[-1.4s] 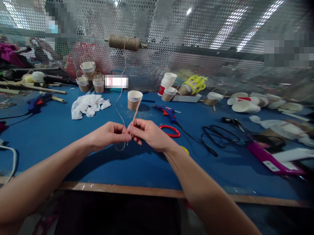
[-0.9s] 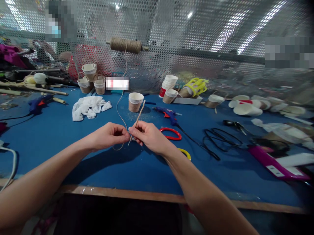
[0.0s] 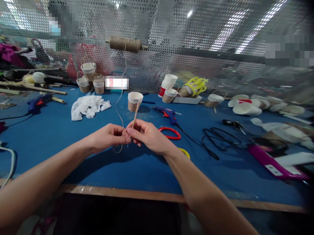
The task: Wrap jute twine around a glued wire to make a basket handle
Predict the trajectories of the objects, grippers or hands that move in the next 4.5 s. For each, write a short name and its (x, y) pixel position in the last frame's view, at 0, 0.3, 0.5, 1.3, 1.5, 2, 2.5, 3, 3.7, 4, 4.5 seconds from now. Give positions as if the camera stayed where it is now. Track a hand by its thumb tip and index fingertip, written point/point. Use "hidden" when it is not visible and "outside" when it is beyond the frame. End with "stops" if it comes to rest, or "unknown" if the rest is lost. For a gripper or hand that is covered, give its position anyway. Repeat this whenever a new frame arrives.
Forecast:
twine-wrapped wire: (134, 121) (136, 121) (135, 122) (138, 120) (137, 121) (134, 122) (133, 121) (138, 119) (135, 122) (133, 121) (121, 111)
left hand: (132, 140)/(127, 143) (131, 139)/(127, 143) (130, 139)/(126, 143) (131, 138)/(126, 142) (130, 138)/(125, 142) (133, 139)/(129, 144) (132, 137)/(127, 142) (131, 138)/(126, 142) (132, 138)/(126, 143) (131, 136)/(126, 141) (128, 126)/(124, 129)

